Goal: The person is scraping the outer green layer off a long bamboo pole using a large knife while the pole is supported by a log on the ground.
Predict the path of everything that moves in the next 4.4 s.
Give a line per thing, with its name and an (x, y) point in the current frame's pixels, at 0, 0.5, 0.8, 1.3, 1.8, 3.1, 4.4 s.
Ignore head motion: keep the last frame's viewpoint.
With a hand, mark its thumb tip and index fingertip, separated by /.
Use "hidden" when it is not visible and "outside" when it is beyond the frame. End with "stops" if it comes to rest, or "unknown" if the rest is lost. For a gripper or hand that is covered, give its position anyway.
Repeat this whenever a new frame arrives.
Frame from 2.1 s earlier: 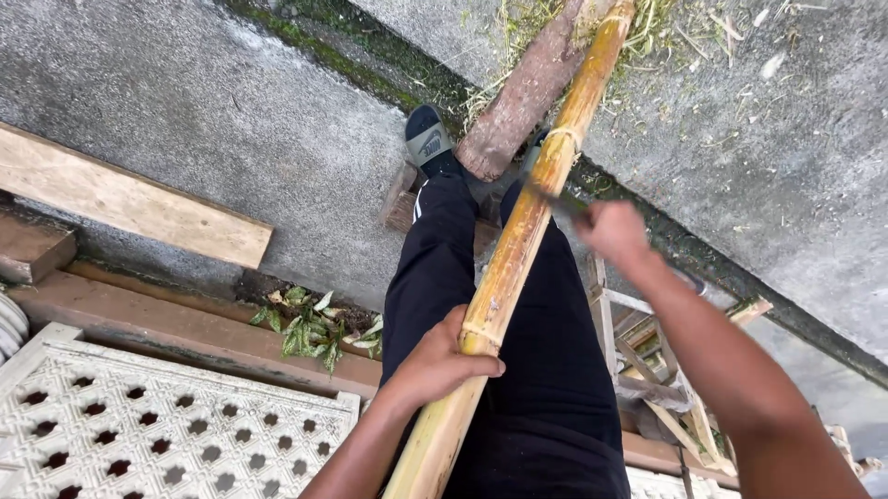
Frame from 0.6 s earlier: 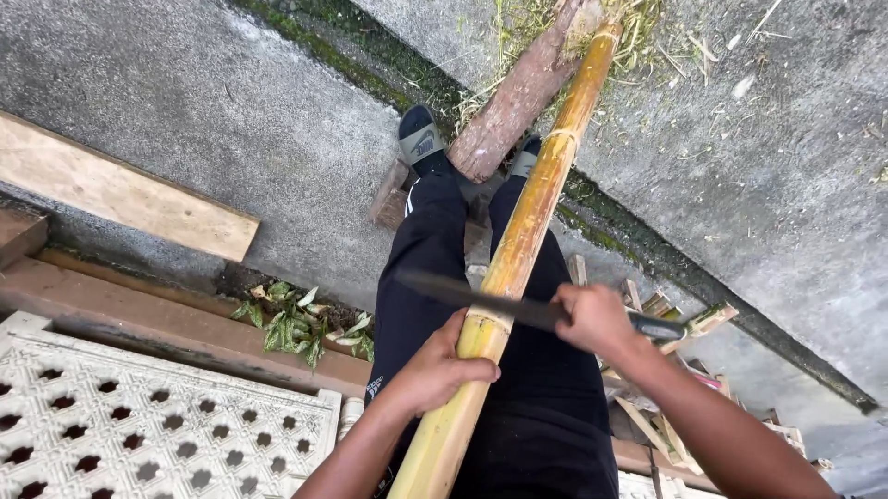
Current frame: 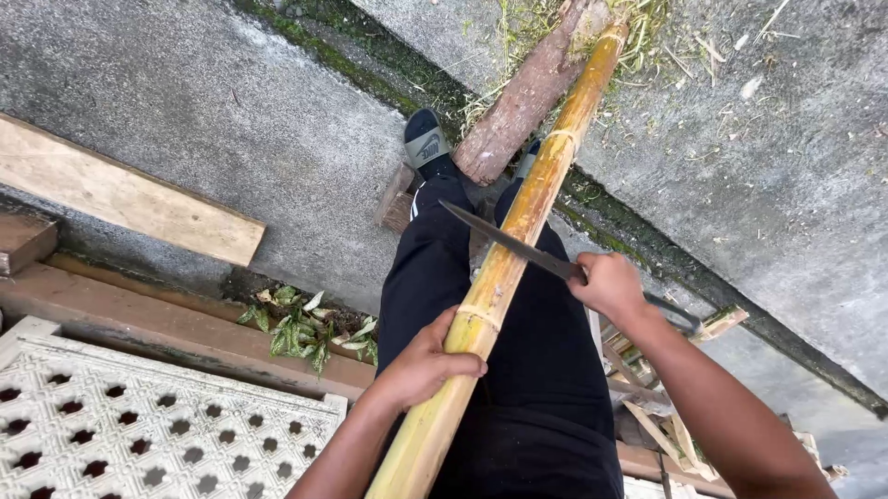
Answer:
long yellow-green bamboo pole: (508, 256) (510, 247) (506, 251) (513, 244) (512, 246) (512, 241) (515, 234)
large dark-bladed knife: (555, 265) (538, 299) (546, 282) (526, 308) (547, 274) (560, 225) (568, 203)
right hand: (575, 280)/(579, 273) (560, 304)/(555, 293) (564, 293)/(565, 281) (550, 309)/(549, 296) (563, 283)/(564, 277) (572, 239)/(578, 237) (578, 228)/(583, 227)

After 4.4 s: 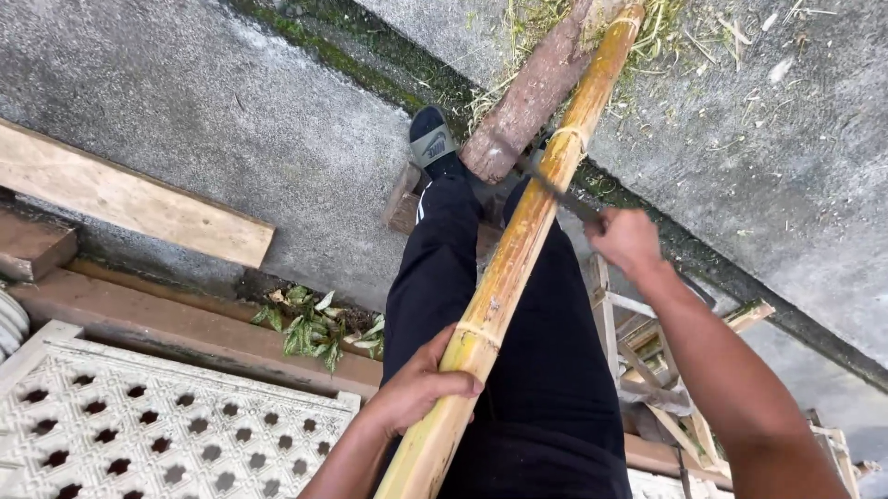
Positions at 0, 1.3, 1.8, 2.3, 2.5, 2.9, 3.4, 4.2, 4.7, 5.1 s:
large dark-bladed knife: (580, 209) (552, 303) (579, 245) (561, 262) (586, 217) (576, 231) (597, 191) (596, 187) (582, 203) (578, 207)
right hand: (590, 235)/(596, 233) (574, 316)/(572, 304) (598, 261)/(602, 256) (589, 270)/(596, 270) (593, 248)/(599, 246) (589, 242)/(593, 246) (607, 209)/(617, 212) (608, 202)/(620, 203) (592, 217)/(600, 216) (587, 216)/(595, 212)

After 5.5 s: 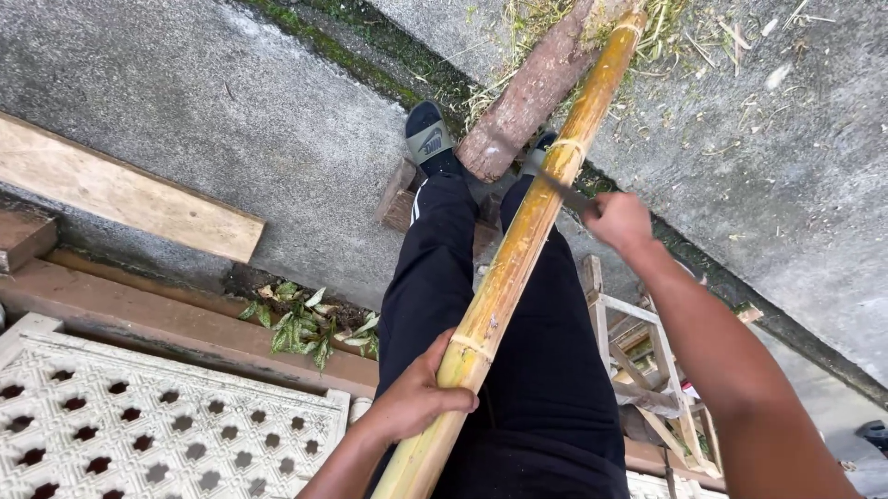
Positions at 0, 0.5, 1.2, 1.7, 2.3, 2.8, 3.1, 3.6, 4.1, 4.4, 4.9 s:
long yellow-green bamboo pole: (522, 248) (531, 250) (528, 249) (531, 248) (533, 247) (532, 245) (532, 244) (519, 252) (527, 261) (525, 268) (521, 262)
large dark-bladed knife: (577, 201) (593, 187) (589, 188) (581, 203) (589, 188) (591, 181) (610, 172) (560, 250) (563, 287) (568, 283) (554, 296)
left hand: (475, 406)/(472, 333) (486, 409)/(473, 329) (485, 405)/(482, 334) (487, 406)/(477, 327) (488, 405)/(480, 328) (488, 405)/(479, 330) (489, 409)/(480, 336) (487, 389)/(479, 318) (496, 392)/(491, 332) (500, 398)/(494, 335) (490, 396)/(485, 333)
right hand: (587, 212)/(595, 210) (602, 202)/(608, 203) (597, 203)/(606, 205) (590, 214)/(601, 213) (597, 203)/(607, 204) (598, 198)/(611, 202) (617, 188)/(632, 197) (575, 263)/(584, 261) (579, 303)/(587, 296) (587, 303)/(595, 299) (571, 314)/(576, 310)

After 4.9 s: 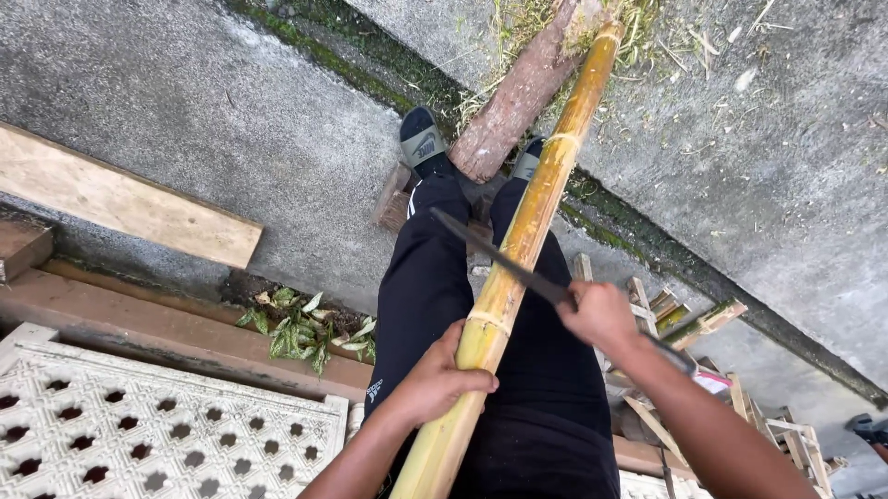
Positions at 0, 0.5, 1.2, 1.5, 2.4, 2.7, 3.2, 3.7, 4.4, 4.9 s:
long yellow-green bamboo pole: (519, 254) (520, 249) (523, 247) (525, 249) (521, 247) (520, 252) (522, 247) (523, 243) (530, 246) (530, 238)
large dark-bladed knife: (549, 291) (535, 313) (549, 274) (575, 231) (546, 299) (554, 283) (558, 260) (530, 302) (555, 255) (542, 271)
right hand: (566, 307)/(571, 304) (554, 318)/(560, 308) (566, 285)/(572, 279) (581, 259)/(592, 258) (569, 306)/(569, 292) (573, 290)/(578, 278) (569, 272)/(572, 260) (550, 306)/(554, 294) (572, 258)/(587, 258) (559, 277)/(562, 267)

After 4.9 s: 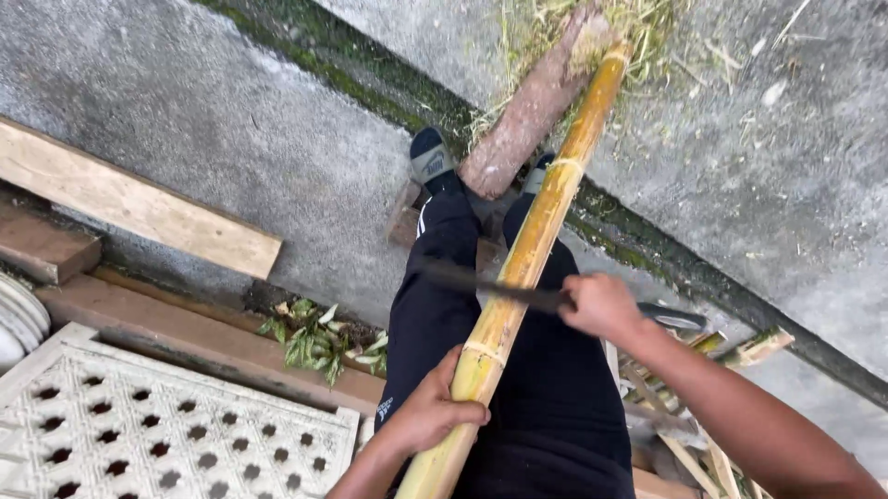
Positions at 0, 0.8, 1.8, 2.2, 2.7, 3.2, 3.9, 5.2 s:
long yellow-green bamboo pole: (524, 266) (518, 273) (519, 280) (519, 283) (523, 286) (524, 282) (508, 279) (509, 266)
large dark-bladed knife: (548, 299) (545, 304) (573, 270) (567, 288) (595, 226) (605, 224) (526, 345) (523, 333)
left hand: (485, 422)/(476, 349) (475, 430)/(471, 360) (475, 439)/(471, 365) (477, 441)/(474, 368) (479, 445)/(466, 368) (477, 442)/(465, 365) (472, 411)/(466, 331) (466, 411)/(458, 324)
right hand: (565, 305)/(569, 296) (561, 310)/(569, 302) (586, 277)/(592, 272) (581, 292)/(592, 285) (604, 241)/(616, 244) (610, 239)/(627, 243) (541, 353)/(549, 343) (547, 331)/(550, 323)

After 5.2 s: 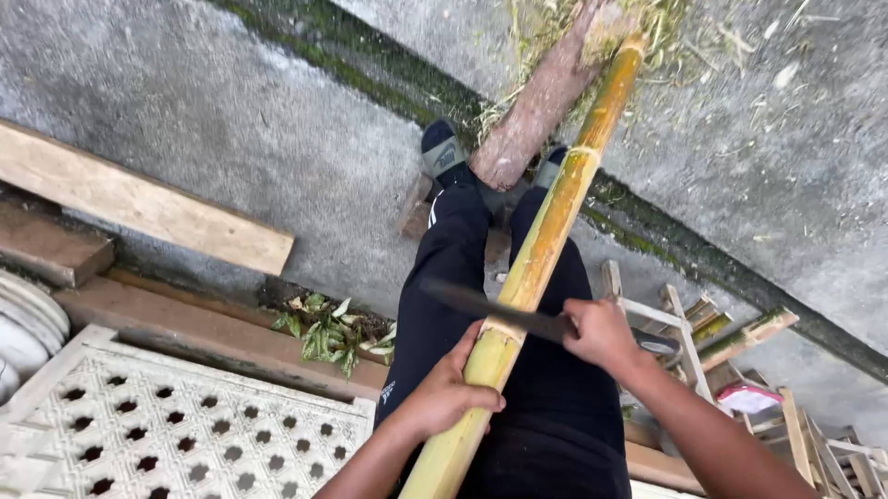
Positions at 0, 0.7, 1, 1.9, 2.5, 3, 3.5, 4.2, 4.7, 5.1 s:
large dark-bladed knife: (547, 327) (595, 240) (556, 307) (577, 257) (542, 304) (561, 287) (585, 233) (586, 256) (598, 229) (592, 245)
left hand: (499, 409)/(485, 321) (497, 415)/(485, 329) (482, 409)/(471, 325) (487, 422)/(474, 334) (488, 428)/(470, 336) (490, 427)/(472, 339) (502, 432)/(480, 344) (502, 439)/(481, 348) (505, 443)/(486, 350) (507, 444)/(487, 355)
right hand: (571, 324)/(575, 316) (595, 268)/(606, 274) (572, 315)/(571, 303) (583, 279)/(591, 284) (566, 304)/(572, 297) (581, 290)/(582, 281) (590, 253)/(598, 248) (601, 260)/(613, 256) (609, 245)/(618, 242) (604, 254)/(615, 252)

